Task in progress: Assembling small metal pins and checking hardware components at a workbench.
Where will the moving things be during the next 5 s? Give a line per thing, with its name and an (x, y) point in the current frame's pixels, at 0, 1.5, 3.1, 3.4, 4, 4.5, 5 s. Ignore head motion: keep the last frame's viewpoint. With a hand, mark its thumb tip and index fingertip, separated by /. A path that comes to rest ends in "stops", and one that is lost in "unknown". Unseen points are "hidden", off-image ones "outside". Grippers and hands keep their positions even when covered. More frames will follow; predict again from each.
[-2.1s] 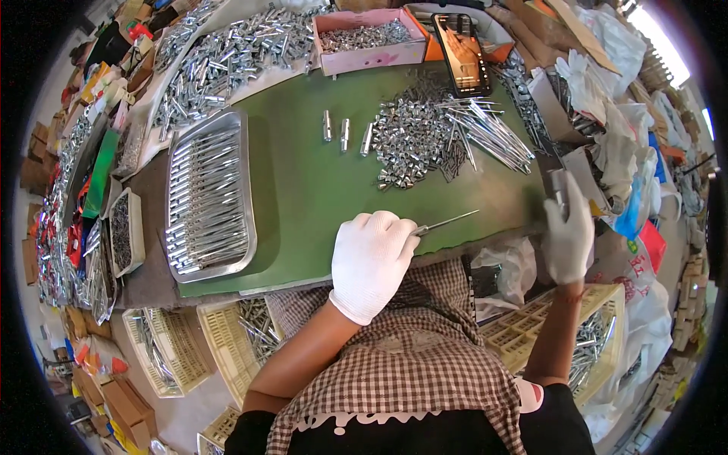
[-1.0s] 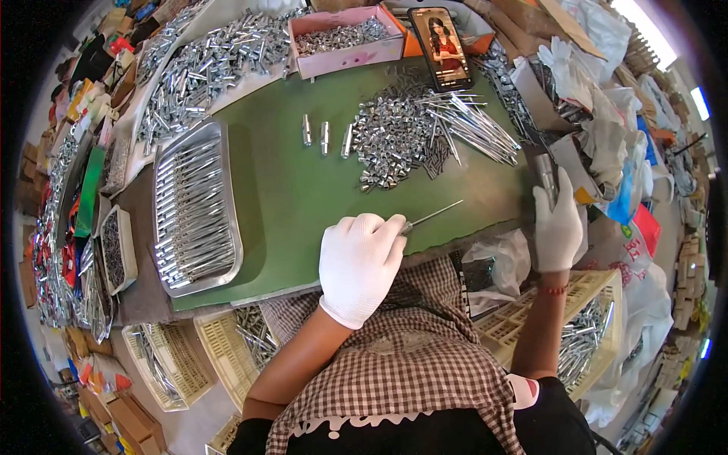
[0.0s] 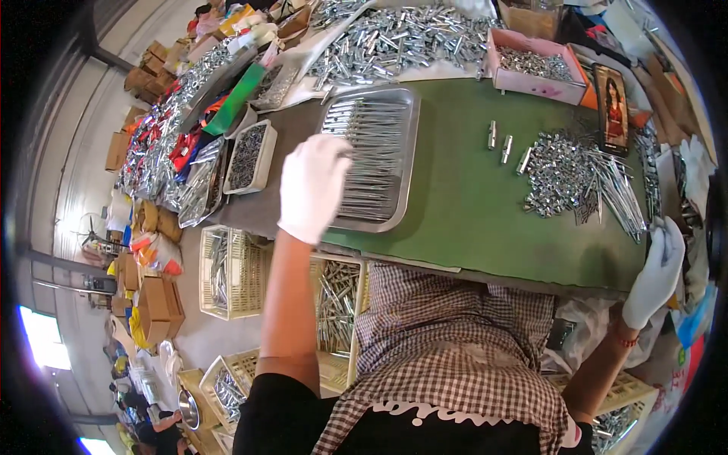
short silver barrel: (491, 134) (539, 248) stops
left hand: (350, 163)/(349, 153) (528, 250)/(533, 241) (528, 258)/(534, 247) (529, 258)/(534, 247) (528, 257)/(534, 247) (524, 260)/(530, 251) (537, 259)/(543, 244)
right hand: (657, 230)/(663, 215) (572, 256)/(572, 249) (555, 221)/(559, 216) (569, 232)/(570, 230) (560, 252)/(558, 245) (545, 265)/(548, 259) (642, 272)/(651, 254)

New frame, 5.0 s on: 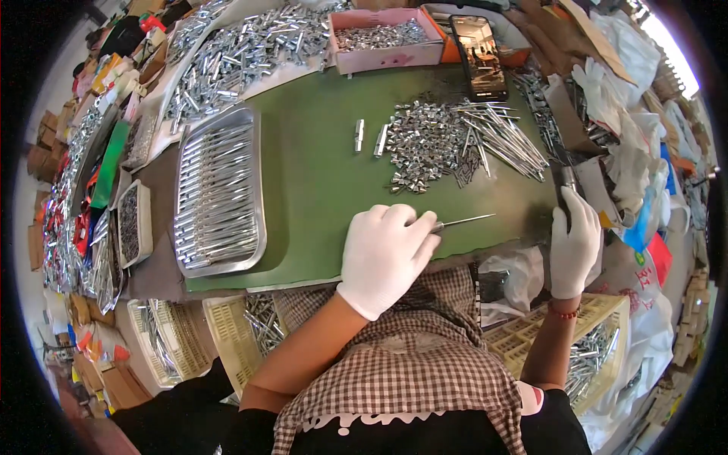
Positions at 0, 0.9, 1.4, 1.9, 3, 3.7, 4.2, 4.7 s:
short silver barrel: (358, 135) (358, 135) (358, 135) hidden (431, 235) stops
thin steel pin: hidden hidden hidden hidden (523, 204) (471, 221) (458, 231) (459, 230)
left hand: (430, 240)/(431, 223) (197, 199)/(200, 195) (201, 199)/(191, 186) (353, 145)/(351, 127) (421, 243)/(423, 231) (423, 245)/(426, 232) (421, 247)/(425, 234) (421, 247)/(425, 239)
right hand: (559, 212)/(565, 191) (469, 207)/(465, 193) (462, 212)/(460, 202) (452, 212)/(454, 203) (526, 201)/(535, 178) (473, 229)/(472, 214) (469, 233)/(464, 227) (456, 188)/(455, 184)

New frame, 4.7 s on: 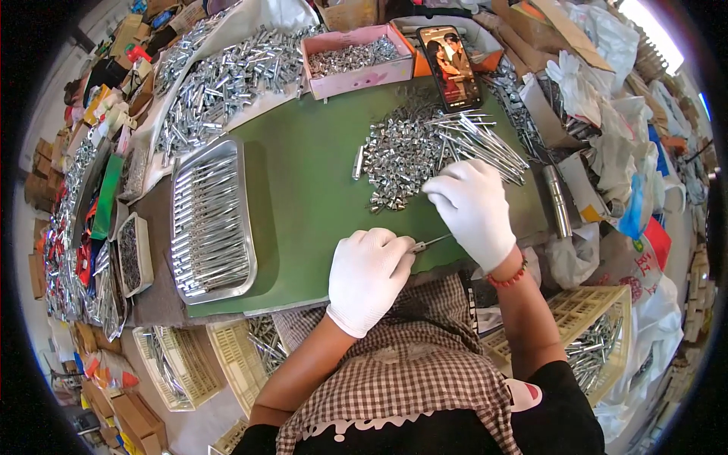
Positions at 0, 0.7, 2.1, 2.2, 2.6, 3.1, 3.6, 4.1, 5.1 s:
thick steel striking cylinder: (557, 201) (557, 201) (518, 211) (452, 259) (478, 237) (565, 200) stops
thin steel pin: (441, 238) (432, 241) (446, 235) (455, 231) (444, 232) (447, 232) (449, 234) hidden hidden
left hand: (405, 258)/(408, 250) (406, 257)/(409, 247) (407, 257)/(406, 246) (407, 257)/(407, 246) (406, 256)/(406, 248) (407, 258)/(410, 241) (417, 251)/(412, 250) (188, 215)/(186, 210) (345, 181)/(339, 167)
right hand: (435, 198)/(433, 194) (442, 230)/(433, 224) (512, 239)/(526, 199) (463, 277)/(463, 234) (476, 260)/(495, 213) (515, 173)/(518, 168) (523, 189)/(527, 184) (463, 217)/(464, 211) (450, 221)/(451, 212)

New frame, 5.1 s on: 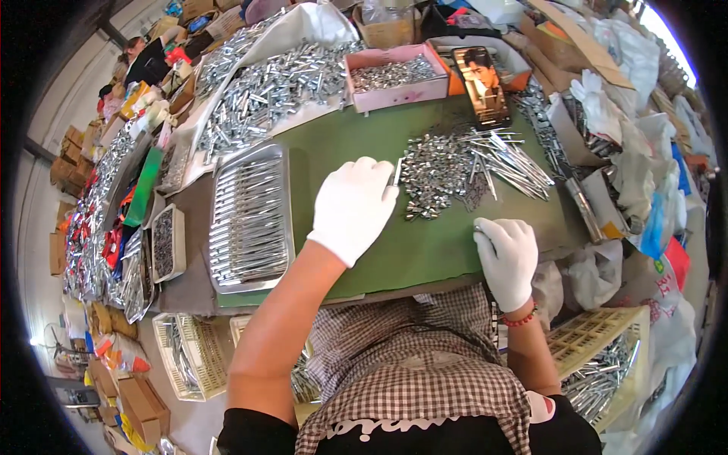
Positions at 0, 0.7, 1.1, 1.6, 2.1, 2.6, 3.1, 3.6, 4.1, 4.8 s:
thick steel striking cylinder: (584, 209) (584, 209) (584, 209) (584, 209) (584, 209) (584, 209) (584, 209) (585, 210) (471, 267) (575, 209)
short silver barrel: (398, 172) (423, 224) (437, 255) (440, 257) (440, 258) (440, 257) (438, 258) (443, 256) (441, 255) (448, 258)
left hand: (385, 190)/(380, 177) (415, 237)/(419, 228) (431, 264)/(432, 256) (435, 265)/(436, 257) (436, 266)/(436, 259) (436, 266)/(437, 258) (435, 266)/(436, 259) (439, 265)/(436, 258) (437, 267)/(435, 258) (448, 262)/(445, 255)
right hand: (480, 234)/(481, 224) (486, 241)/(476, 226) (475, 250)/(474, 245) (469, 252)/(467, 249) (473, 210)/(472, 206) (464, 244)/(468, 240) (457, 263)/(454, 254) (584, 218)/(592, 190) (477, 298)/(479, 252) (565, 226)/(575, 200)

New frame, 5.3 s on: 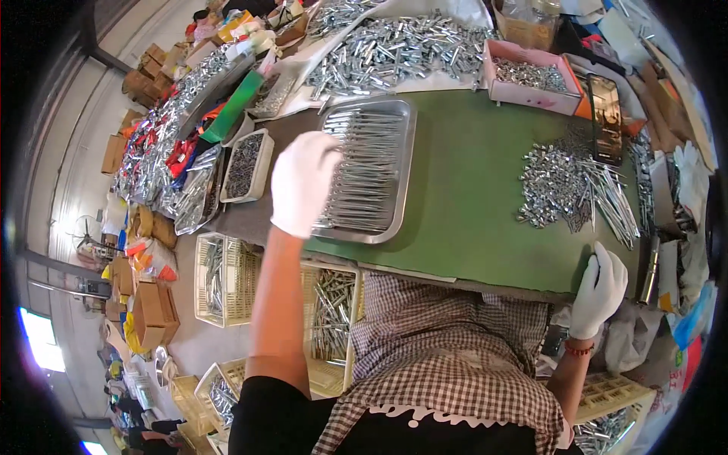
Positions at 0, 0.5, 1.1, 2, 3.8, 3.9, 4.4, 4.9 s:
handful of silver barrels: hidden hidden hidden hidden (457, 68) (458, 74) (472, 119) (492, 145)
left hand: (342, 154)/(341, 147) (336, 146)/(327, 136) (337, 148)/(328, 133) (467, 71)/(460, 59) (467, 81)/(462, 75) (469, 86)/(466, 80) (485, 125)/(483, 122) (507, 149)/(504, 136)
right hand: (597, 260)/(601, 245) (595, 262)/(598, 249) (590, 261)/(594, 249) (582, 266)/(590, 251) (585, 266)/(590, 252) (586, 265)/(591, 251) (587, 258)/(591, 245) (587, 257)/(591, 245)

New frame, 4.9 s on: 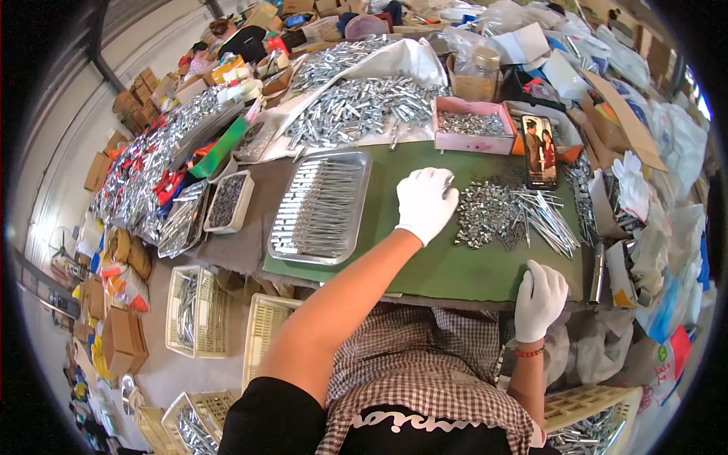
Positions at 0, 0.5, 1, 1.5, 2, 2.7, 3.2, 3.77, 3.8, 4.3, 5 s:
short silver barrel: hidden hidden hidden (381, 234) (419, 239) (419, 225) stops
left hand: (450, 190)/(447, 179) (404, 132)/(395, 128) (414, 149)/(406, 148) (422, 165)/(414, 163) (413, 243)/(413, 229) (421, 261)/(429, 243) (431, 257)/(432, 249) (427, 256)/(428, 250) (428, 257)/(428, 250) (428, 259)/(429, 249) (432, 264)/(434, 245)
right hand: (530, 274)/(533, 263) (525, 280)/(528, 268) (523, 278)/(529, 266) (524, 274)/(529, 263) (507, 244)/(507, 236) (442, 163)/(441, 160) (459, 257)/(459, 248) (458, 265)/(456, 249) stops

